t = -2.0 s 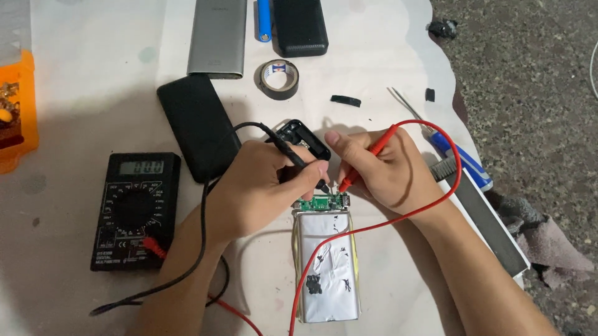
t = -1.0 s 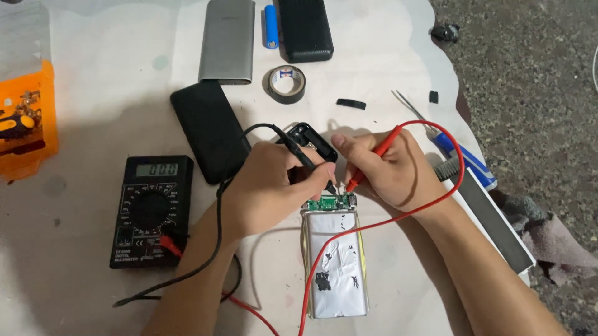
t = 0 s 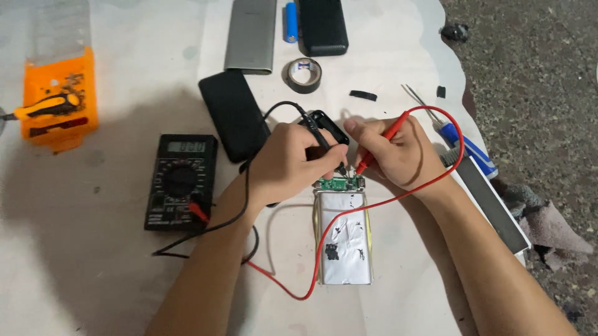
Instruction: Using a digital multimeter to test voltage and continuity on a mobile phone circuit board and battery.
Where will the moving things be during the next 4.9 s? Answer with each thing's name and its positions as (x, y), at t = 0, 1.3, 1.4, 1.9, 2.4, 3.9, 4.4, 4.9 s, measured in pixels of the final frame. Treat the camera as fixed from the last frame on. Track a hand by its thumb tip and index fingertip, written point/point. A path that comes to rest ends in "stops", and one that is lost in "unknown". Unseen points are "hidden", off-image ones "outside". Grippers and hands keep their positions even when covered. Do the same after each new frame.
black multimeter probe: (320, 140) (320, 144) (321, 144) (324, 145) (323, 143) (355, 148) (348, 145) (298, 135)
red multimeter probe: (381, 144) (380, 147) (381, 146) (383, 148) (382, 146) (377, 134) (383, 122) (387, 105)
hollow black plastic case shell: (320, 133) (320, 133) (320, 133) (320, 133) (320, 133) (291, 157) (306, 146) (350, 136)
left hand: (344, 145)/(334, 176) (345, 151)/(332, 182) (343, 152)/(331, 182) (347, 152)/(337, 177) (345, 152)/(334, 180) (371, 153)/(343, 170) (361, 142)/(337, 168) (328, 118)/(316, 152)
right hand: (346, 125)/(354, 166) (346, 131)/(349, 168) (343, 130)/(349, 168) (342, 128)/(350, 169) (347, 124)/(350, 162) (366, 148)/(345, 123) (358, 145)/(362, 120) (379, 128)/(377, 97)

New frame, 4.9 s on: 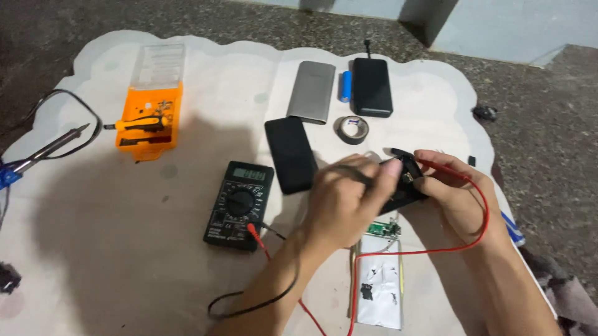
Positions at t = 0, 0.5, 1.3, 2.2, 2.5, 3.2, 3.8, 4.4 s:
black multimeter probe: (363, 177) (330, 153) (345, 159) (347, 158) (357, 164) (365, 187) stops
red multimeter probe: (426, 163) (420, 162) (411, 159) (432, 161) (437, 167) (416, 196) stops
hollow black plastic case shell: (391, 185) (466, 120) (454, 117) stops
small black tape strip: (400, 152) (400, 152) (395, 150) (505, 87) stops
left hand: (394, 168)/(373, 194) (331, 130)/(356, 158) (358, 139)/(365, 167) (368, 145)/(367, 175) (382, 163)/(380, 178) (384, 201)/(372, 223) stops
right hand: (417, 182)/(417, 155) (498, 150)/(507, 146) (398, 170)/(390, 158) (406, 167)/(409, 162) (427, 164)/(403, 152) (397, 168)/(396, 208) (400, 161)/(390, 205) (400, 161)/(391, 205)

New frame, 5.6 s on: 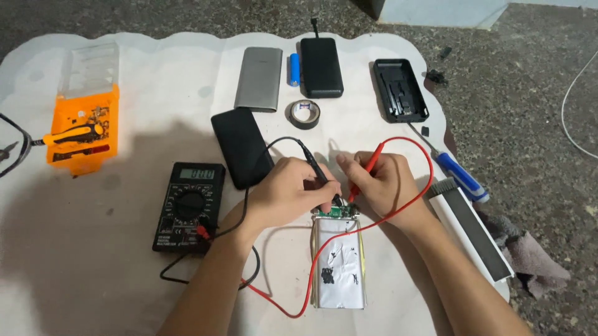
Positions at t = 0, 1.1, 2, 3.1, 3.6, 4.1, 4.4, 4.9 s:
left hand: (334, 188)/(328, 213) (340, 185)/(337, 196) (340, 182)/(335, 197) (339, 182)/(333, 201) stops

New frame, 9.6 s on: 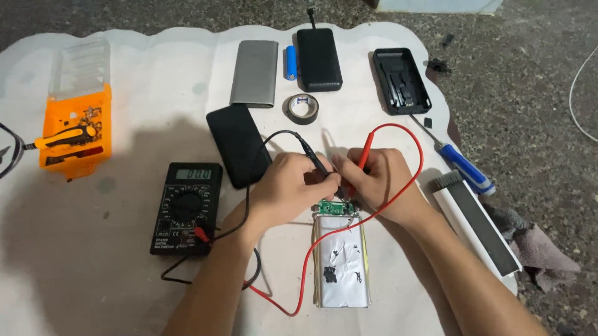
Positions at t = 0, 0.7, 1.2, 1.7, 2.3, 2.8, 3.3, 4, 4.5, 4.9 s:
left hand: (340, 178)/(331, 199) (338, 179)/(329, 200) (339, 180)/(328, 201) (337, 176)/(329, 196) (335, 175)/(323, 195) (337, 178)/(319, 201) (338, 178)/(319, 201) (339, 178)/(315, 200) stops

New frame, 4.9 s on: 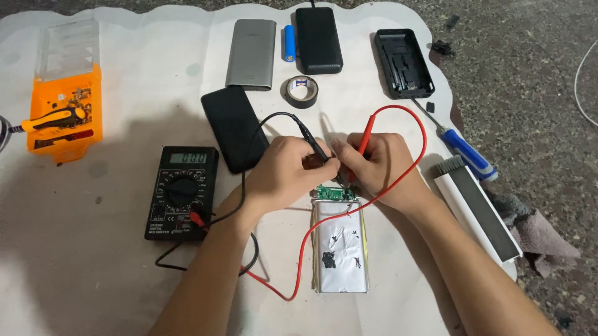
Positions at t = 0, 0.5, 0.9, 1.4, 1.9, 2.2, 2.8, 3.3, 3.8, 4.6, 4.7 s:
left hand: (338, 160)/(313, 185) (338, 160)/(314, 185) (339, 160)/(313, 186) (336, 158)/(316, 185) (332, 162)/(317, 186) (336, 166)/(322, 188) (335, 168)/(325, 187) (335, 167)/(326, 185) (336, 168)/(324, 188) stops

